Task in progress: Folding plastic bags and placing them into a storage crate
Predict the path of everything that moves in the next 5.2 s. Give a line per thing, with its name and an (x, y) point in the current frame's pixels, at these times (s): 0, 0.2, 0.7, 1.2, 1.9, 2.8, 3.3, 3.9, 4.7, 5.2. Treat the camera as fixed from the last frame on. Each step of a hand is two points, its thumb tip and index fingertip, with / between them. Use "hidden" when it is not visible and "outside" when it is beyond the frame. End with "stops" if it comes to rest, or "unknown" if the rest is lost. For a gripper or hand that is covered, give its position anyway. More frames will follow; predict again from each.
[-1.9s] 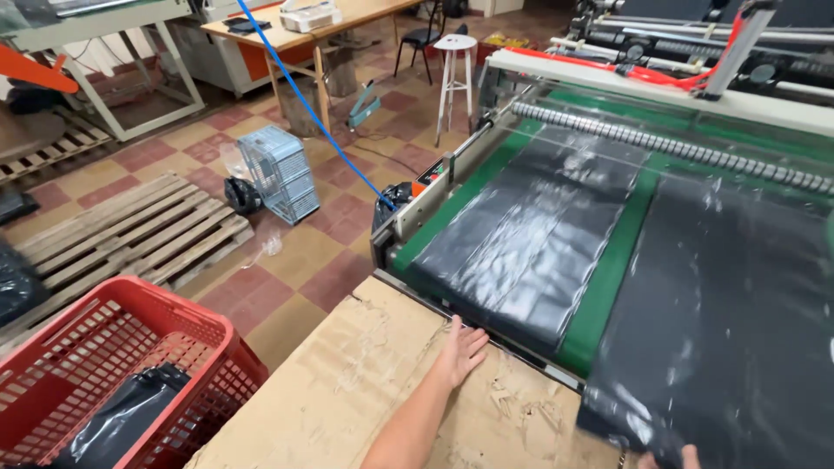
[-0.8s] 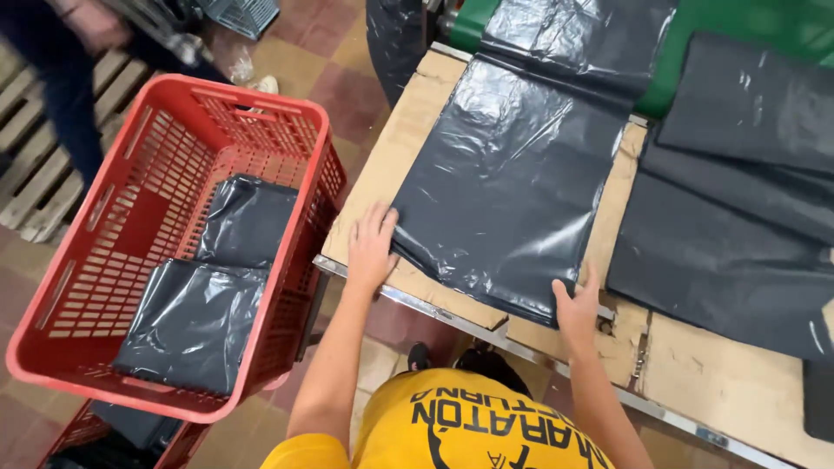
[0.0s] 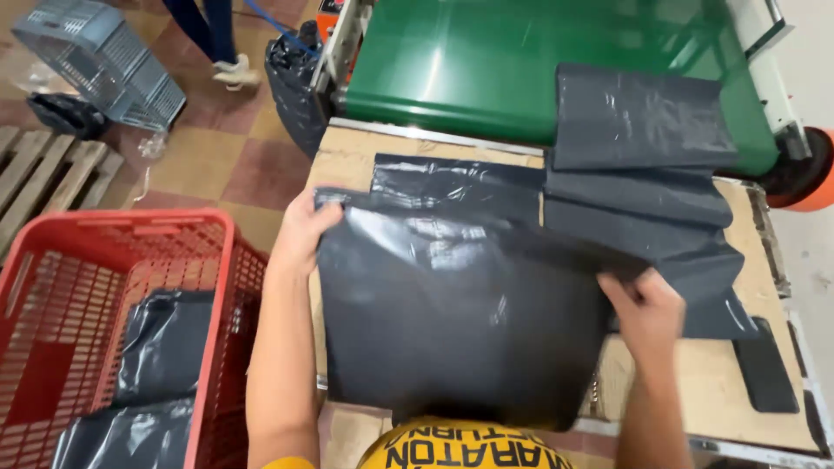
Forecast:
black plastic bag stack: (459, 306) (446, 269) (452, 261) (438, 249) (446, 308) (432, 340) (455, 336) (401, 317) (404, 323) (404, 323)
black plastic bag stack: (645, 202) (645, 202) (645, 202) (645, 202) (645, 202) (645, 202) (645, 202) (645, 202) (646, 223) (668, 220)
left hand: (347, 211)/(343, 193) (358, 171)/(365, 183) (372, 214)/(363, 201) (454, 231)/(454, 241) (376, 258)/(376, 248) (408, 424)/(395, 409) (408, 319)/(395, 330) (473, 281)/(461, 267) (591, 333)/(581, 305) (575, 327)/(565, 289)
right hand: (598, 280)/(620, 300) (536, 199)/(554, 212) (516, 192)/(530, 190) (510, 195)/(520, 198) (551, 360)/(535, 347) (417, 419)/(411, 390) (493, 366)/(512, 343) (591, 289)/(588, 259) (724, 257)/(712, 260) (748, 274)/(770, 254)

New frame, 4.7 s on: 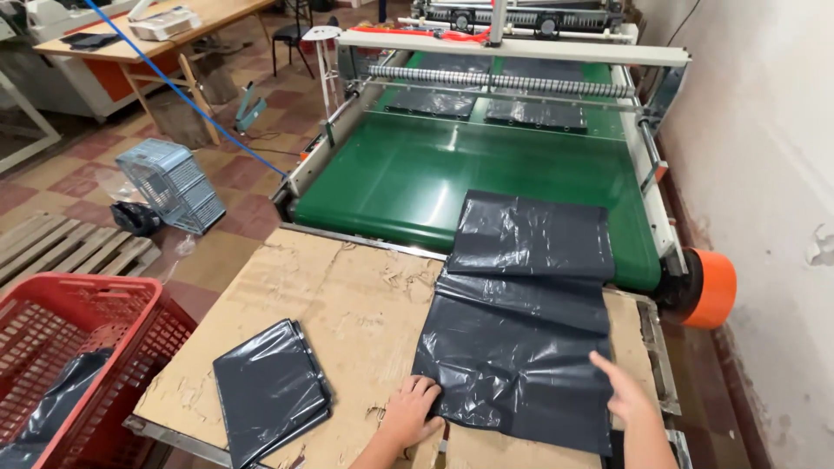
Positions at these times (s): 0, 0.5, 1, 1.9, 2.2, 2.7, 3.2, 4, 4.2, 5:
black plastic bag stack: (521, 319) (515, 311) outside (487, 419) (488, 419) (474, 450) (477, 452) outside outside (293, 383)
left hand: (443, 422)/(439, 391) (433, 415)/(422, 372) outside (431, 307)/(424, 302) (427, 295)/(414, 292) (386, 342)/(425, 364) outside (501, 410)/(479, 435) (504, 434)/(490, 419) (250, 338)/(244, 337)
right hand: (589, 356)/(594, 364) (548, 358)/(574, 342) outside (569, 332)/(587, 318) (549, 331)/(561, 312) outside/(558, 465) outside outside outside (300, 392)/(308, 381)

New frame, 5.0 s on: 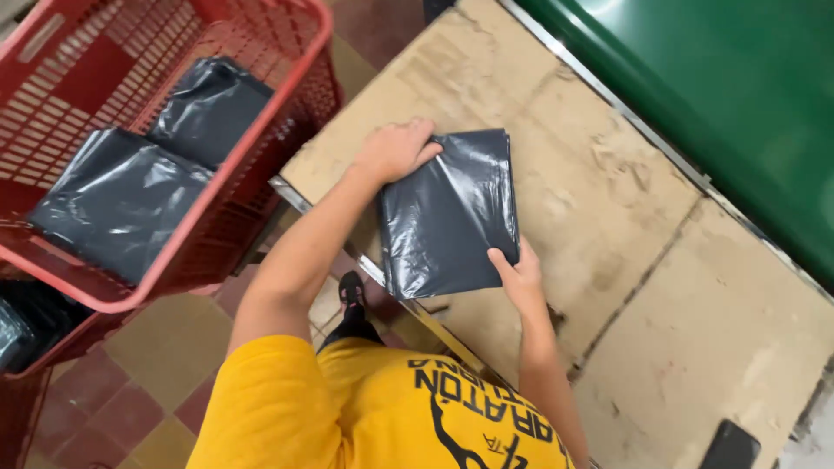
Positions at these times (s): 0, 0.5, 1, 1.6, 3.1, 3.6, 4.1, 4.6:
black plastic bag stack: (448, 215) (458, 238) (128, 115) hidden hidden hidden hidden hidden
black plastic bag stack: (448, 212) (479, 244) (204, 120) (220, 99) stops
black plastic bag stack: hidden hidden hidden hidden (630, 60) (513, 156) stops
left hand: (446, 155)/(430, 145) (449, 179)/(451, 166) outside (181, 102)/(176, 100) (518, 165)/(510, 169) (433, 243)/(457, 213) (437, 241)/(431, 236) (437, 242)/(438, 239)
right hand: (488, 254)/(496, 243) (482, 247)/(504, 226) (201, 119)/(200, 83) (259, 175)/(257, 152) (569, 305)/(522, 285) (530, 289)/(527, 285) (523, 300)/(523, 294) (523, 294)/(524, 293)

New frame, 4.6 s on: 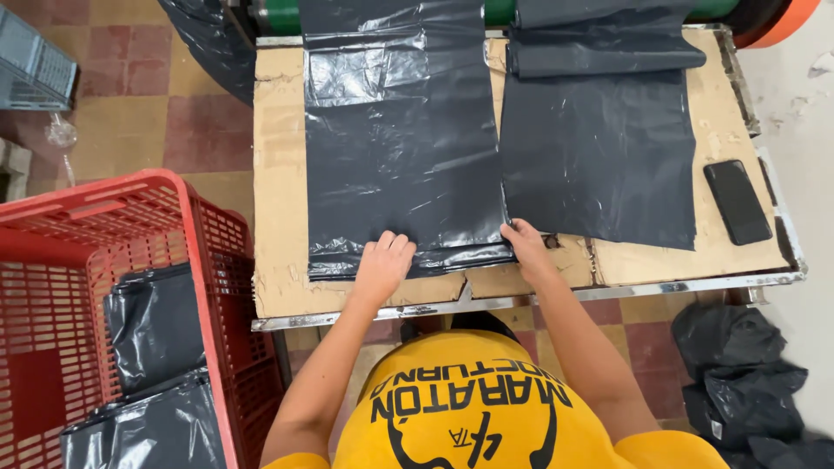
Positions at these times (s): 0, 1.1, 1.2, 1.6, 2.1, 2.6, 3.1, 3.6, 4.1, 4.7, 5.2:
black plastic bag stack: (404, 141) (447, 213) (454, 191) (423, 162) (432, 152) (427, 177) (435, 204) (432, 219) (442, 241) (382, 242) (382, 242)
black plastic bag stack: (599, 120) (599, 120) (599, 120) (599, 120) (599, 120) (599, 120) (599, 120) (599, 120) (599, 120) (569, 100) (571, 101)
right hand: (503, 225)/(503, 224) (679, 309)/(652, 298) (680, 250)/(630, 238) (488, 73)/(496, 70) (471, 61)/(483, 60) (512, 165)/(507, 163) (530, 239)/(513, 218) (406, 290)/(396, 264) (515, 261)/(509, 254) (670, 124)/(681, 130) (653, 187)/(673, 179)

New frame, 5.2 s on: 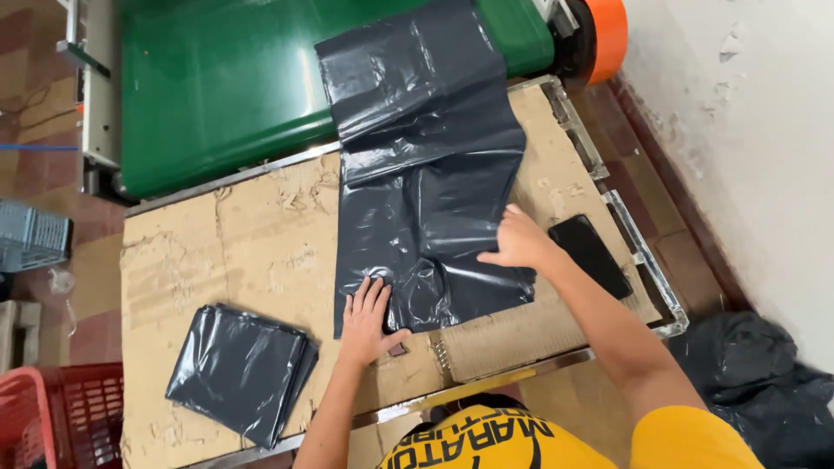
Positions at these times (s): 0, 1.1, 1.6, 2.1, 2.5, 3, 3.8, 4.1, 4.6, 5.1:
black plastic bag stack: (424, 176) (466, 350) (448, 247) (453, 242) (454, 238) (459, 282) (483, 314) (504, 298) (514, 302) (266, 348)
left hand: (412, 335)/(390, 288) outside (309, 239)/(351, 260) (381, 251)/(368, 241) (401, 203)/(423, 206) (352, 244)/(363, 248) (449, 269)/(450, 305) (449, 281)/(445, 289) (431, 314)/(422, 317) (195, 349)/(194, 345)
right hand: (479, 263)/(504, 247) (622, 462)/(611, 447) (514, 172)/(494, 161) (507, 144)/(525, 105) (495, 146)/(496, 134) (554, 297)/(542, 298) (497, 374)/(493, 357) (545, 341)/(537, 332) (533, 306)/(529, 293) (300, 352)/(309, 344)

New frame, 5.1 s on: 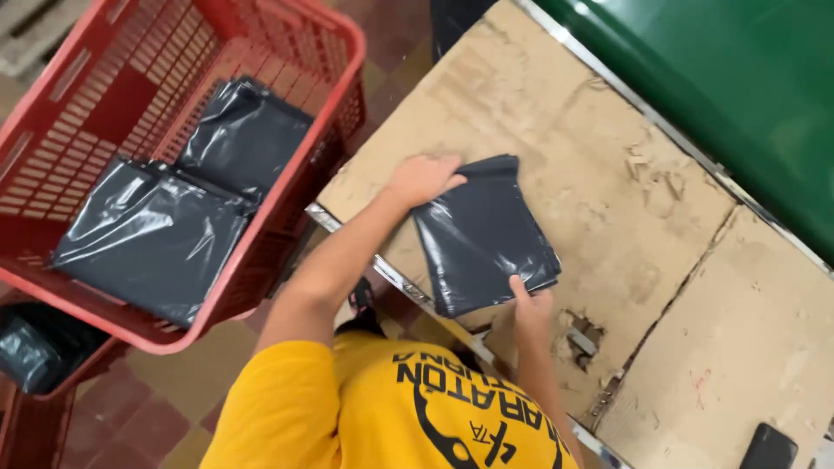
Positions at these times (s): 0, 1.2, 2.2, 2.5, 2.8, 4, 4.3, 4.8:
black plastic bag stack: (485, 237) (230, 135) hidden hidden hidden hidden hidden hidden
black plastic bag stack: (485, 234) (254, 139) (215, 121) stops
black plastic bag stack: hidden hidden (676, 24) (674, 40) (674, 53) (568, 189) (560, 208) (577, 356)
left hand: (467, 182)/(455, 171) (177, 81)/(167, 91) (520, 225)/(517, 229) (521, 225)/(522, 229) (526, 208)/(528, 218) (398, 222)/(378, 209) (392, 265)/(405, 238) (308, 369)/(321, 338)
right hand: (517, 276)/(522, 276) (260, 129)/(283, 109) (652, 204)/(660, 202) (654, 159)/(650, 162) (623, 155)/(614, 174) (547, 336)/(548, 324) (558, 357)/(563, 330) outside

